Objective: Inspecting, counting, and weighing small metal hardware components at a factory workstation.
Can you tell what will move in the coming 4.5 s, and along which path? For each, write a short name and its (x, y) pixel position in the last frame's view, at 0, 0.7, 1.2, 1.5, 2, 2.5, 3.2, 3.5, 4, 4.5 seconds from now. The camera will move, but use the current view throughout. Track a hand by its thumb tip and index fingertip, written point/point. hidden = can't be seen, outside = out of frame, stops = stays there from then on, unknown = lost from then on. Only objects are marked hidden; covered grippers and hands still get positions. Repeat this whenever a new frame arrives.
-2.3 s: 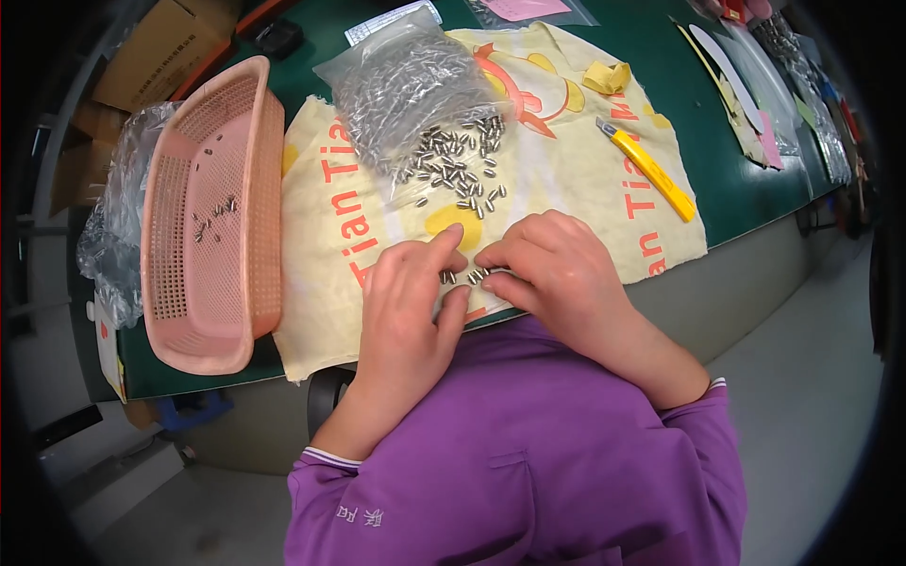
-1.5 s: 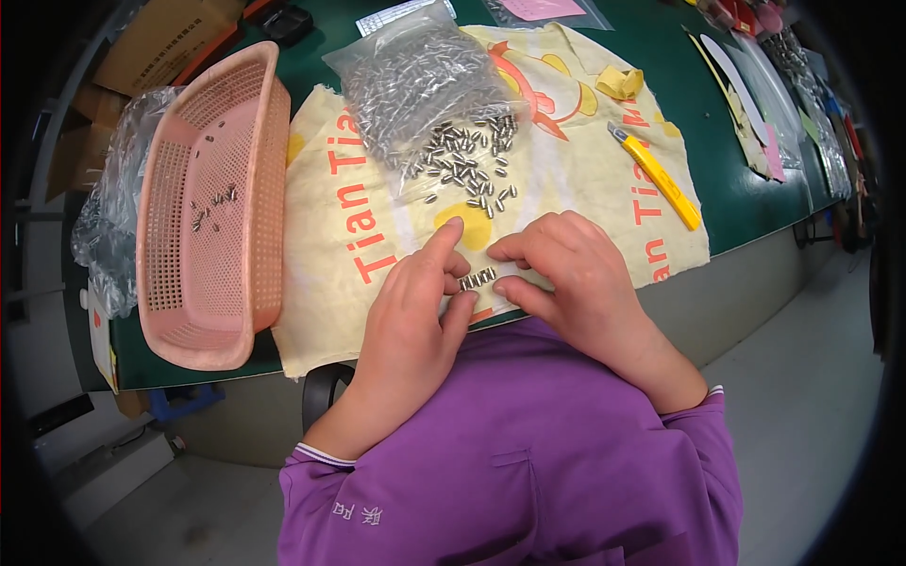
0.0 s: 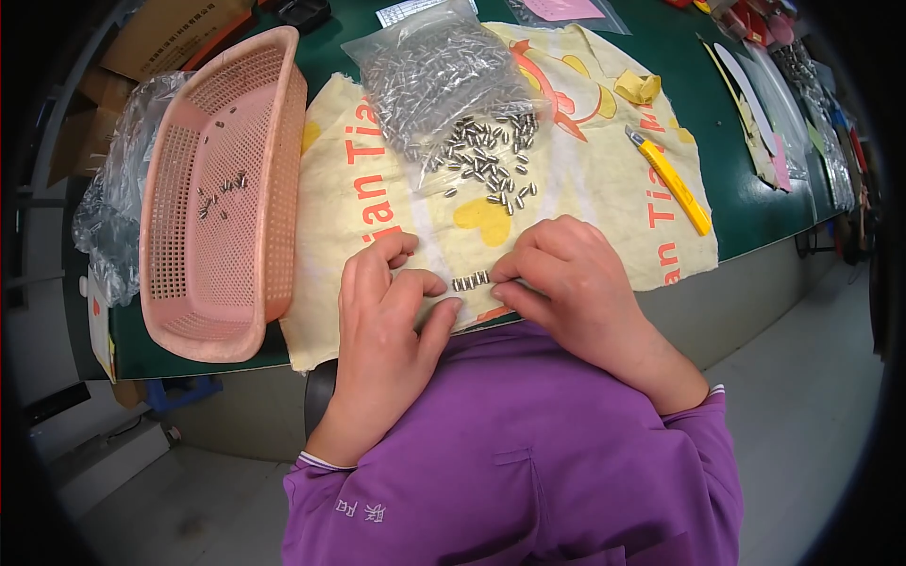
first bunch of small metal cylinders: (471, 280) (485, 276) (489, 276) (488, 284) (489, 289) (489, 290) (491, 288) (494, 288) (482, 286) hidden
left hand: (447, 306)/(434, 289) (467, 303)/(454, 283) (475, 289)/(473, 222) (480, 296)/(481, 219) (480, 301)/(483, 219) (481, 300)/(486, 217) (478, 307)/(482, 223) (474, 301)/(491, 226) (459, 299)/(472, 217) (476, 303)/(494, 268)
right hand: (505, 293)/(508, 280) (522, 282)/(524, 271) (513, 283)/(506, 261) (511, 287)/(514, 274) (513, 296)/(515, 278) (512, 296)/(517, 284) (520, 294)/(517, 277) (522, 293)/(518, 274) (505, 307)/(496, 275) (518, 264)/(512, 250)

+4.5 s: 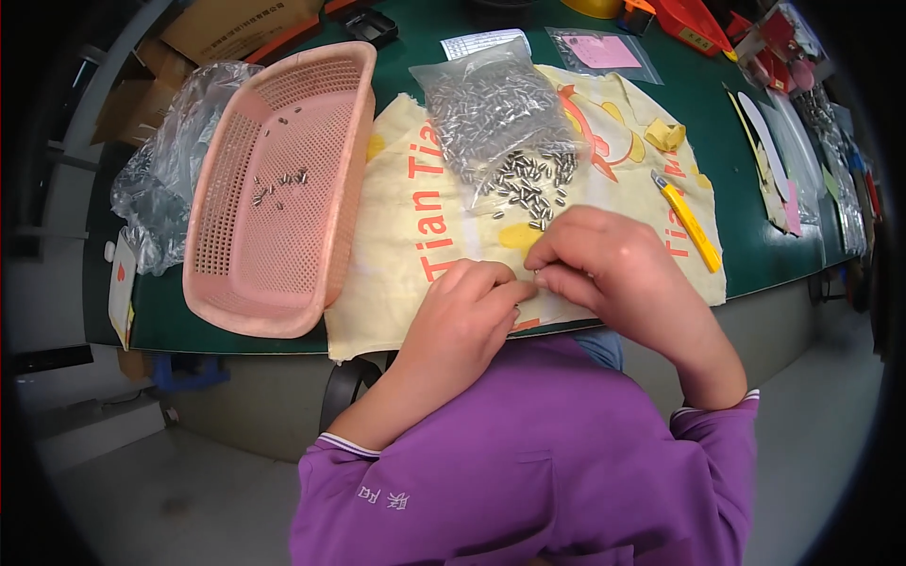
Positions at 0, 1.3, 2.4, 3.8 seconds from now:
left hand: (508, 313)/(528, 282) (502, 298)/(506, 232) (493, 299)/(499, 233) (484, 297)/(492, 229)

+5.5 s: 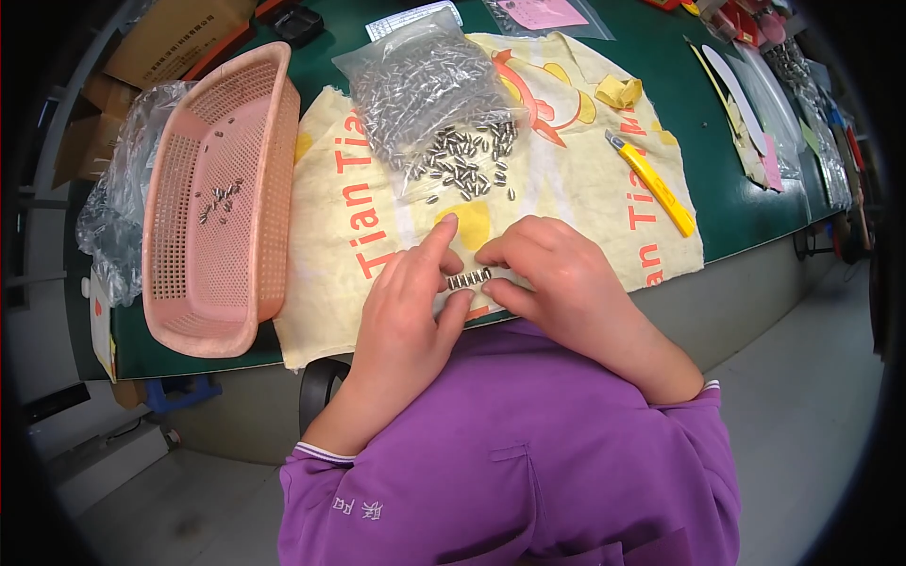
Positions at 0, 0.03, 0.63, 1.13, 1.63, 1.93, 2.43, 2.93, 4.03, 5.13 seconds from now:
second bunch of small metal cylinders: (469, 279) (468, 279) (462, 280) (450, 284) (440, 288) (445, 285) (458, 281) (468, 278) (473, 287) (477, 284)
left hand: (457, 295)/(451, 215) (455, 296)/(449, 214) (419, 306)/(395, 219) (422, 310)/(400, 221) (417, 311)/(398, 223) (426, 310)/(410, 223) (442, 305)/(433, 219) (452, 300)/(438, 216) (460, 301)/(449, 220) (477, 301)/(478, 267)
right hand: (499, 284)/(499, 267) (500, 283)/(500, 266) (500, 288)/(498, 278) (490, 294)/(483, 282) (480, 302)/(467, 289) (499, 289)/(487, 274) (511, 288)/(503, 273) (505, 279)/(497, 261) (493, 296)/(490, 276) (630, 201)/(638, 165)

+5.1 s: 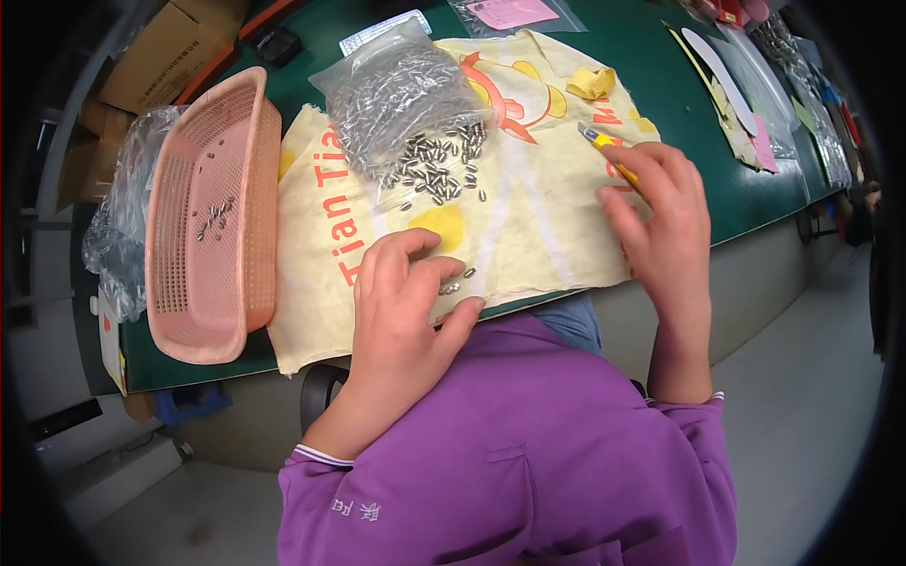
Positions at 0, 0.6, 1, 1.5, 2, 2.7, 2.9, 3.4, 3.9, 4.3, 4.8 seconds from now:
yellow utility knife: (623, 167) (553, 306) (508, 290) (502, 290) (502, 289) (496, 290) (515, 289) (619, 145) (637, 175) stops
left hand: (458, 301)/(455, 268) (458, 280)/(460, 269) (457, 282)/(452, 276) (460, 284)/(459, 278) (454, 279)/(451, 278) (458, 284)/(461, 274) (454, 278)/(455, 273) (424, 294)/(413, 279) (424, 305)/(406, 293) (415, 291)/(391, 242) (432, 297)/(410, 235)
right hand: (608, 192)/(613, 154) (560, 329)/(547, 276) (536, 340)/(510, 282) (537, 345)/(511, 282) (530, 337)/(502, 280) (541, 346)/(509, 292) (535, 336)/(518, 276) (628, 184)/(627, 146) (460, 313)/(444, 292) (482, 184)/(479, 170) (472, 287)/(460, 275)

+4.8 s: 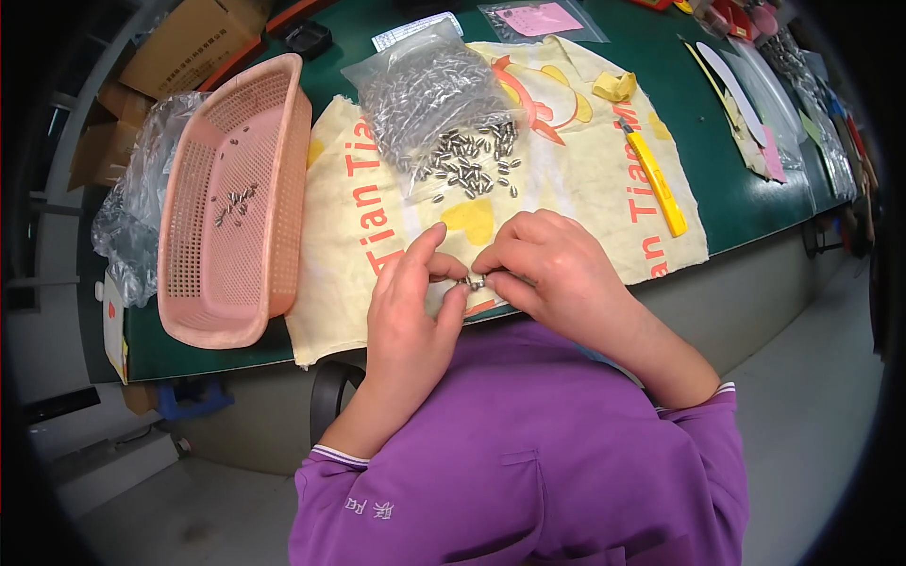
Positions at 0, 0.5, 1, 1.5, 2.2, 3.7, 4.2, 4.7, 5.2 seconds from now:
left hand: (457, 292)/(440, 228) (459, 299)/(449, 228) (461, 298)/(439, 216) (464, 297)/(439, 212) (444, 249)/(476, 258) (356, 265)/(360, 235) (184, 277)/(163, 215) (468, 315)/(454, 256) (467, 319)/(423, 236)
right hand: (499, 283)/(488, 270) (496, 297)/(493, 279) (492, 295)/(488, 279) (490, 301)/(485, 284) (469, 293)/(451, 266) (513, 337)/(510, 333) (525, 343)/(526, 340) (570, 386)/(574, 382) (563, 429)/(566, 427)

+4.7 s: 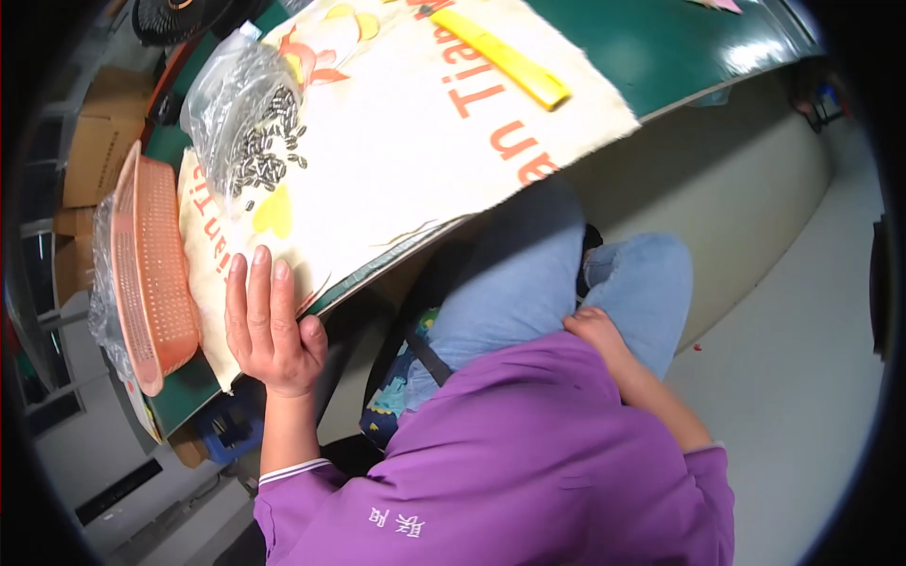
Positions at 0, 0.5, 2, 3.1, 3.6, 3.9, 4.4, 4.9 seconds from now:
pink plastic basket: (153, 266) (153, 266) (118, 201) hidden hidden hidden hidden hidden
left hand: (309, 314)/(280, 257) (308, 319)/(257, 246) (141, 358)/(134, 338) unknown
right hand: (564, 340)/(569, 334) (572, 389)/(577, 385) (589, 356)/(579, 346) unknown

